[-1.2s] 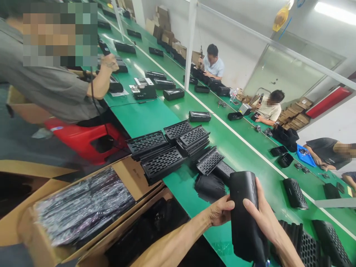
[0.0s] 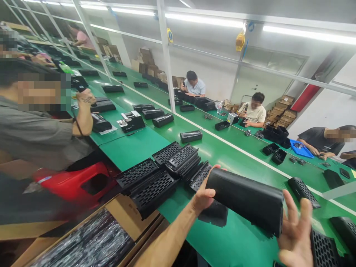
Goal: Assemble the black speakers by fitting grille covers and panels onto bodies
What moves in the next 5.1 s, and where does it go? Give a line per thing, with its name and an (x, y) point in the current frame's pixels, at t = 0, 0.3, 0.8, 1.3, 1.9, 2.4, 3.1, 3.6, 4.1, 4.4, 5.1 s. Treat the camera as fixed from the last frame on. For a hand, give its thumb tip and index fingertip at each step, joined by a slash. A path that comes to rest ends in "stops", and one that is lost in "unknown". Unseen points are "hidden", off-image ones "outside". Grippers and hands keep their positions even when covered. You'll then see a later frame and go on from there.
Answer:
black speaker with grille: (245, 199) (241, 202) (246, 202) (244, 215) (250, 213) (265, 170) (274, 176) stops
black mesh sheet: hidden hidden hidden hidden hidden hidden (207, 212) (210, 216) (220, 223) (246, 213) (258, 212)
left hand: (217, 192)/(223, 167) (213, 199)/(219, 175) (218, 212)/(218, 186) (221, 213)/(220, 199) (225, 216)/(222, 199) (208, 187)/(204, 200) (194, 212)/(195, 215) (195, 213)/(197, 213) (213, 231)/(215, 229) (209, 230)/(211, 230) (213, 227)/(214, 224)
right hand: (262, 232)/(291, 194) (250, 219)/(251, 188) (258, 227)/(264, 199) (258, 226)/(255, 218) (260, 236)/(258, 226) (270, 181)/(270, 184) (237, 210)/(240, 214) (227, 222)/(226, 225) (233, 221)/(232, 225) (258, 215)/(255, 216) (275, 216)/(276, 221)

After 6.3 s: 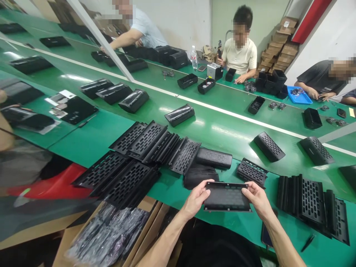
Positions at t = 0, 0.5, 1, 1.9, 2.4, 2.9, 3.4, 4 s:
black speaker body: (180, 115) (180, 115) (180, 115) (180, 115) (180, 115) (186, 115) (225, 125) (212, 196)
black slotted grille cover: (227, 197) (226, 197) (225, 197) (211, 202) (174, 201) hidden hidden (199, 202)
black mesh sheet: (227, 197) (227, 197) (226, 198) (214, 204) (182, 204) hidden hidden hidden
left hand: (211, 190)/(214, 181) (210, 192)/(213, 182) (207, 194)/(211, 182) (200, 180)/(215, 192) (170, 190)/(198, 202) unknown
right hand: (242, 187)/(244, 188) (243, 186)/(243, 186) (244, 186)/(242, 183) (229, 182)/(228, 188) (200, 128)/(202, 132) (186, 111)/(186, 114) (245, 122)/(226, 125) (236, 191)/(243, 151)

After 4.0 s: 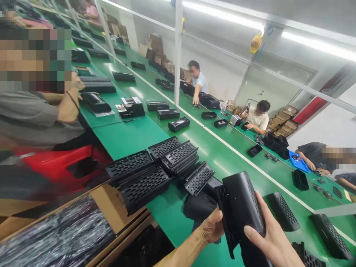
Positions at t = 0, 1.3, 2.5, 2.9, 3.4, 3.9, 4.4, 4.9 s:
black speaker body: (245, 211) (243, 214) (254, 215) (259, 216) (241, 217) (238, 223) (234, 234) (225, 254)
black slotted grille cover: (225, 219) hidden hidden hidden hidden hidden hidden (223, 257)
left hand: (221, 212)/(241, 205) (235, 208)/(245, 203) (231, 216)/(237, 174) (223, 206)/(232, 183) (225, 221)/(223, 190) (220, 216)/(219, 194) (219, 225)/(215, 202) (212, 236)/(211, 220)
right hand: (247, 225)/(257, 191) (244, 221)/(256, 190) (261, 235)/(278, 211) (241, 231)/(262, 195) (248, 234)/(262, 201) (257, 240)/(260, 215) (254, 247)/(256, 225) (249, 258)/(246, 246)

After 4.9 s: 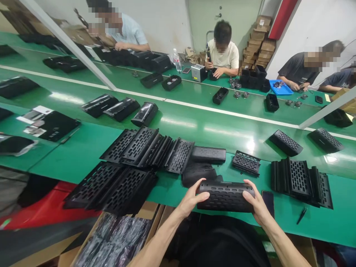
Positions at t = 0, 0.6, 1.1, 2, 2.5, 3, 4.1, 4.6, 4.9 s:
black speaker body: (225, 197) (230, 184) (236, 172) (250, 132) (254, 134) stops
black slotted grille cover: (225, 198) (230, 184) (236, 170) (251, 131) (255, 133) stops
black slotted grille cover: (246, 162) (246, 162) (246, 162) (246, 162) (246, 162) (246, 162) (231, 185) (224, 191) (223, 192)
black mesh sheet: hidden hidden hidden (210, 188) (211, 187) (240, 167) (232, 187) (224, 192) (223, 192)
left hand: (208, 193)/(207, 179) (210, 198)/(209, 179) (214, 190)/(211, 173) (215, 193)/(215, 194) (205, 191)/(206, 192) (213, 190)/(213, 192) (221, 182)/(217, 176) (207, 184)/(210, 179) (206, 186)/(209, 180)
right hand: (244, 191)/(243, 181) (247, 200)/(246, 183) (245, 201)/(245, 184) (257, 134)/(258, 137) (220, 183)/(220, 183) (249, 162)/(250, 160) (243, 174)/(246, 173) (238, 178)/(237, 176) (236, 181)/(236, 178)

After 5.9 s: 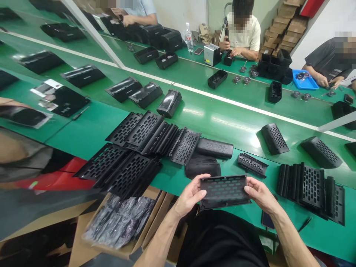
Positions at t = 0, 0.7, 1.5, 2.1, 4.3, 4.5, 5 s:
black speaker body: (169, 103) (169, 103) (169, 103) (169, 103) (244, 170) (222, 197) (200, 206)
black slotted grille cover: (225, 191) (222, 190) (220, 187) (219, 190) (204, 180) (208, 186) (208, 187)
black mesh sheet: (225, 191) (223, 190) (222, 187) (221, 190) (209, 177) (214, 182) hidden
left hand: (205, 191)/(209, 176) (204, 193)/(208, 176) (203, 196)/(206, 171) (190, 176)/(205, 179) (185, 177)/(216, 163) (197, 180)/(230, 161) (198, 189)/(232, 158)
right hand: (244, 186)/(240, 184) (244, 181)/(239, 182) (241, 181)/(237, 182) (240, 175)/(236, 180) (260, 165)/(263, 135) (243, 190)/(254, 140) (230, 187)/(238, 142)

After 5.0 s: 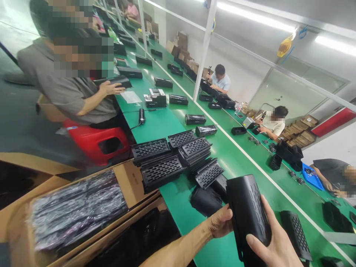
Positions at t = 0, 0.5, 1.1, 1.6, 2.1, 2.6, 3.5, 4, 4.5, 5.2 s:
black speaker body: (249, 219) (251, 218) (268, 206) (288, 225) (273, 226) (262, 227) (245, 250) (238, 256) (233, 261) (238, 264)
black slotted grille cover: (233, 219) hidden hidden hidden hidden hidden hidden (225, 259) (221, 262) (226, 266)
left hand: (233, 213)/(254, 205) (237, 209)/(249, 201) (247, 203)/(255, 187) (243, 206)/(253, 168) (233, 204)/(239, 183) (230, 224)/(231, 193) (220, 232)/(218, 215) (216, 236)/(215, 222) (209, 245)/(209, 226) (208, 244)/(212, 220)
right hand: (249, 229)/(262, 195) (253, 228)/(262, 195) (258, 230)/(288, 223) (280, 250)/(303, 229) unknown

